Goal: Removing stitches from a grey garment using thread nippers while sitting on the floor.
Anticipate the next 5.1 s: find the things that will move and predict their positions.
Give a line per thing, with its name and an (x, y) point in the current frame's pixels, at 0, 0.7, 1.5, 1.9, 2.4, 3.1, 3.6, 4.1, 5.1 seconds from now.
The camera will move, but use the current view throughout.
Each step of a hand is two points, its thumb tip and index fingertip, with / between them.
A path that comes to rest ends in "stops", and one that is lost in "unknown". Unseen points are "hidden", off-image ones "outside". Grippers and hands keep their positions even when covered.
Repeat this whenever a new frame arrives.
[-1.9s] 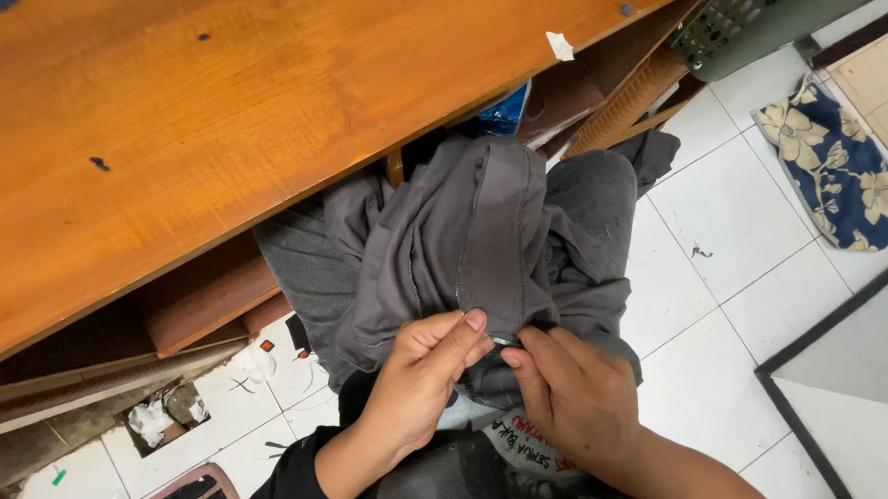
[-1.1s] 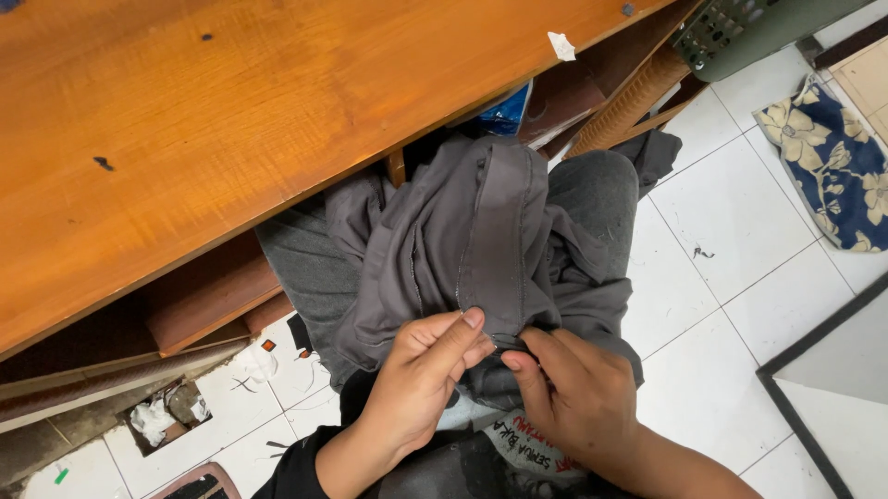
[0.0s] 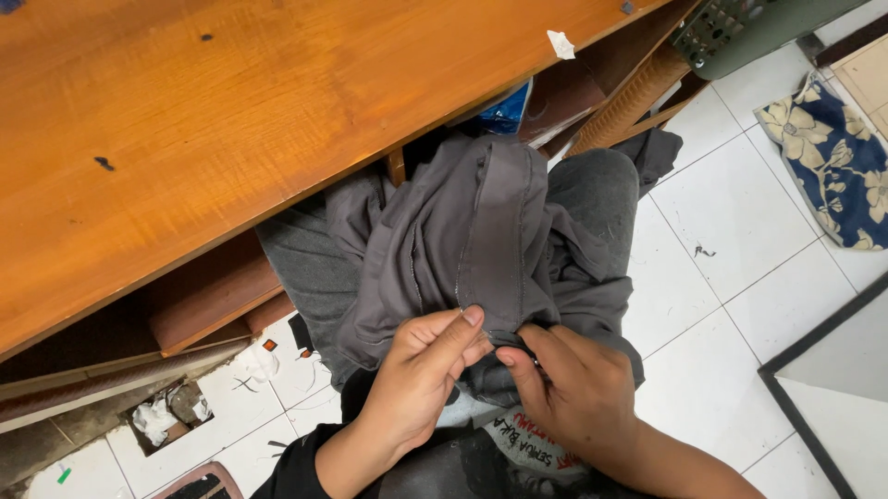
black thread nippers: (511, 341) (546, 365) (552, 342) (558, 313) (565, 303) (560, 314) (579, 361) (561, 374) (580, 346)
left hand: (476, 310)/(446, 362) (469, 303)/(469, 343) (468, 311)/(490, 313) (499, 341)/(493, 320) (493, 328)/(487, 312) (496, 328)/(501, 325) (497, 331)/(500, 329) (503, 333)/(508, 348) (555, 360)/(525, 275)
right hand: (507, 353)/(523, 346) (519, 325)/(510, 312) (513, 322)/(513, 313) (528, 316)/(535, 330) (542, 315)/(539, 320) (534, 320)/(533, 334) (533, 341)/(541, 321) (515, 341)/(523, 323) (543, 326)/(537, 326)

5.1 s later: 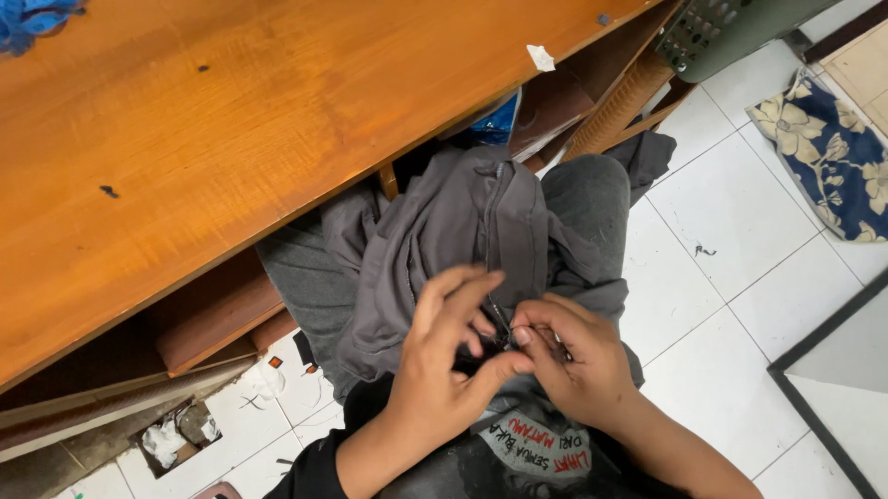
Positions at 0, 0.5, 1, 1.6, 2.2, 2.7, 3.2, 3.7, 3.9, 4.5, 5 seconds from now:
grey garment: (455, 252) (478, 248) stops
black thread nippers: (559, 347) (618, 323) (613, 298) (572, 314) (574, 318) (556, 325) (549, 329) (547, 330) stops
left hand: (530, 360)/(500, 280) (553, 317)/(561, 324) (546, 311)/(558, 299) (549, 323)/(551, 313) (549, 324)/(553, 313) (539, 326)/(545, 316) (536, 328)/(539, 319) stops
right hand: (523, 329)/(517, 329) (571, 323)/(562, 326) (569, 312)/(555, 294) (600, 302)/(598, 314) (613, 300)/(591, 319) (579, 311)/(571, 311) (577, 312)/(564, 324) (575, 309)/(560, 325) (573, 308)/(557, 324) stops

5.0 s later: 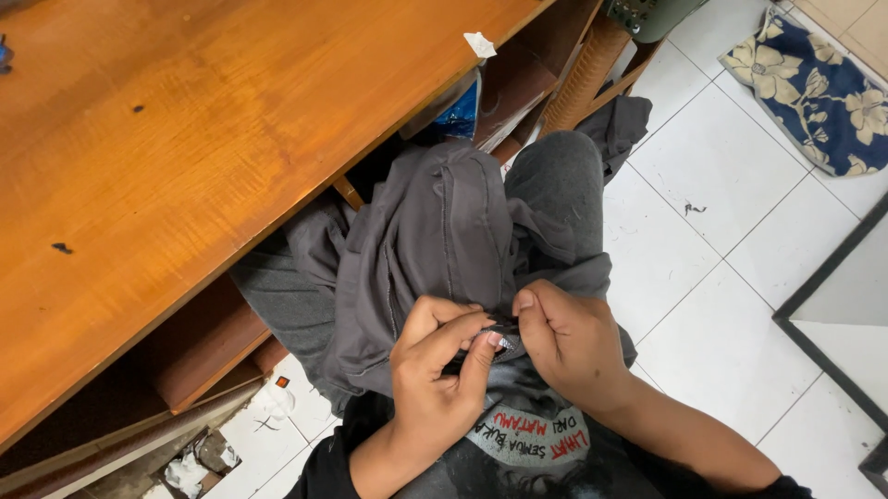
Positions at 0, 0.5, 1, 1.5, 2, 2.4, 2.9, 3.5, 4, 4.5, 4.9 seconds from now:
black thread nippers: (506, 323) (511, 324) (508, 323) (504, 322) (503, 323) (547, 296) (527, 309) (517, 298) (541, 293) (537, 315) (522, 329)
left hand: (491, 331)/(496, 323) (487, 330)/(491, 319) (490, 330)/(495, 322) (488, 330)/(494, 322) (486, 332)/(492, 324) (479, 328)/(485, 321) (476, 331)/(480, 320) (466, 346)/(483, 349) (445, 328)/(457, 324) (457, 331)/(464, 330) (461, 332)/(466, 328)
right hand: (528, 299)/(523, 320) (530, 297)/(529, 319) (529, 297)/(532, 325) (524, 295)/(524, 322) (525, 298)/(518, 317) (576, 276)/(531, 308) (497, 325)/(495, 330) (481, 344)/(495, 291) (496, 354)/(527, 245) (484, 330)/(480, 325) (486, 329)/(482, 333)

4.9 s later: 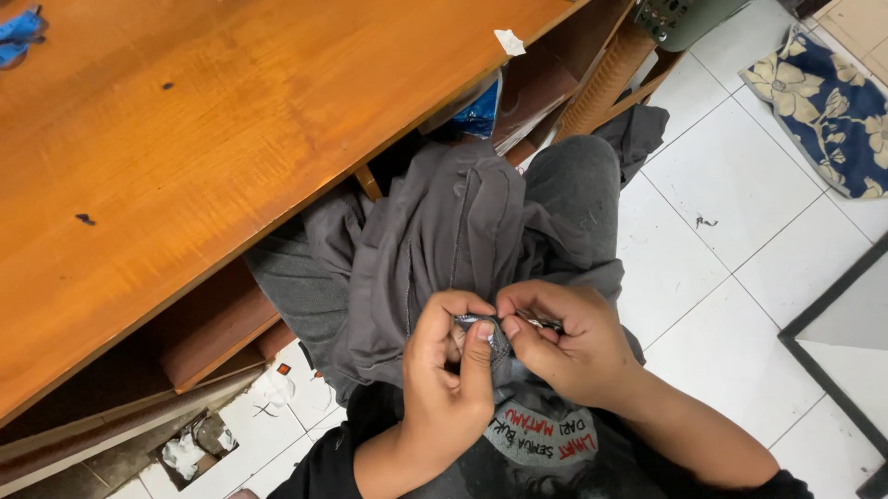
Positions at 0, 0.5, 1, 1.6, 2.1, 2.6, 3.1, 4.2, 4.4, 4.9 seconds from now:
black thread nippers: (544, 324) (529, 318) (499, 322) (499, 325) (501, 327) (502, 324) (500, 319) (533, 308) (563, 304) (532, 297)
left hand: (485, 323)/(489, 320) (479, 321)/(480, 320) (472, 325)/(479, 320) (475, 329)/(481, 324) (477, 327)/(485, 325) (480, 325)/(482, 324) (485, 325)/(485, 320) (483, 329)/(484, 325) (452, 340)/(473, 291) (448, 367)/(408, 264)
right hand: (508, 322)/(502, 327) (559, 309)/(507, 328) (519, 306)/(519, 336) (517, 300)/(511, 335) (520, 299)/(512, 331) (520, 299)/(520, 332) (520, 293)/(520, 328) (548, 285)/(535, 326) (602, 302)/(523, 299) (486, 298)/(467, 258)

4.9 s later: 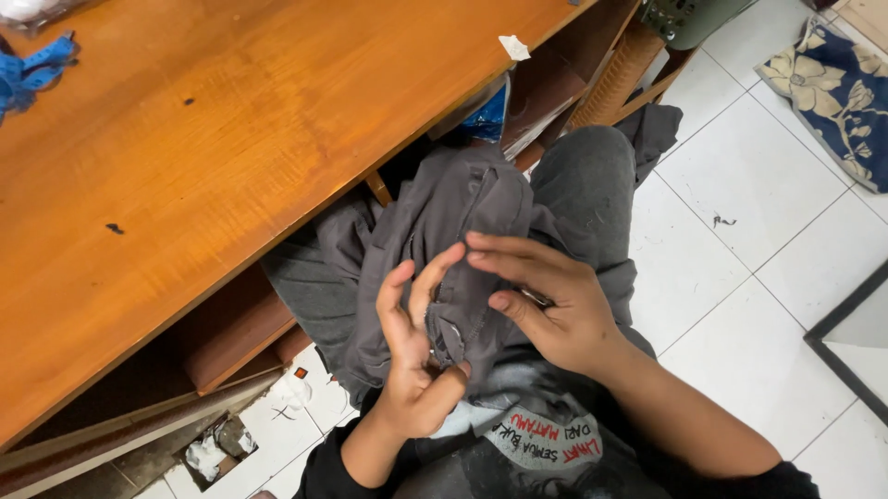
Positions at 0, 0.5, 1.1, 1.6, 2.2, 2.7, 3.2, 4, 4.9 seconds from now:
grey garment: (451, 247) (442, 251) (446, 252) (444, 255) (442, 265) (430, 261) stops
black thread nippers: (537, 297) (529, 291) (534, 296) (543, 312) (517, 286) (489, 314) stops
left hand: (455, 367)/(415, 267) (465, 341)/(463, 302) (483, 343)/(467, 321) (502, 337)/(493, 299) (500, 325)/(497, 306) (511, 335)/(488, 322) stops
right hand: (491, 299)/(472, 260) (491, 314)/(465, 288) (484, 312)/(491, 305) (494, 319)/(493, 309) (531, 252)/(575, 276) (473, 276)/(545, 287) (474, 273)/(543, 290) (477, 274)/(543, 298) (482, 278)/(547, 305)

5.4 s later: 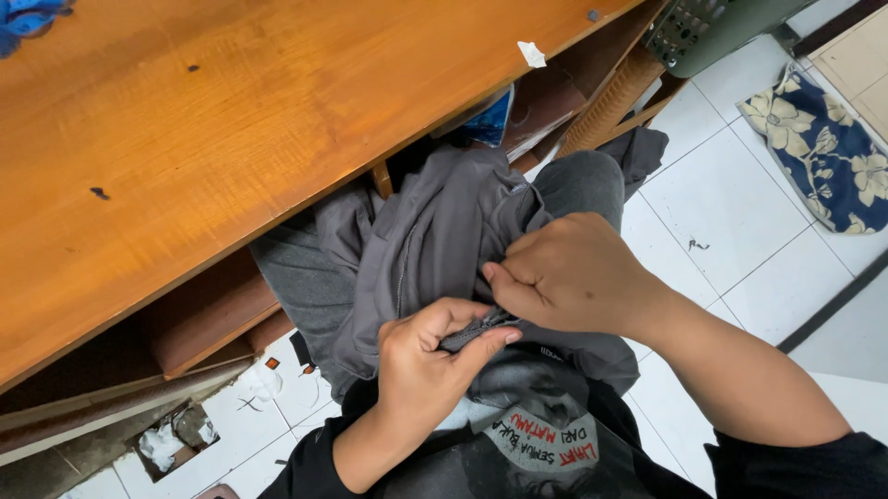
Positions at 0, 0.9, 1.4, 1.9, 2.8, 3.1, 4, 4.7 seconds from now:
grey garment: (440, 252) (443, 251) (448, 252) (461, 264) (461, 258) stops
black thread nippers: (497, 309) (528, 253) (553, 328) (542, 352) (522, 398) (515, 388) (526, 327) hidden
left hand: (514, 337)/(486, 317) (514, 333)/(468, 292) (504, 342)/(483, 333) (441, 334)/(440, 360) (445, 359)/(424, 389) (447, 357)/(426, 397) (484, 349)/(476, 345) (472, 345)/(465, 331)
right hand: (494, 264)/(556, 291) (491, 270)/(495, 287) (517, 353)/(499, 322) (517, 365)/(516, 374) (481, 381)/(480, 356) (488, 356)/(475, 357) (486, 332)/(483, 337) (534, 308)/(515, 328)

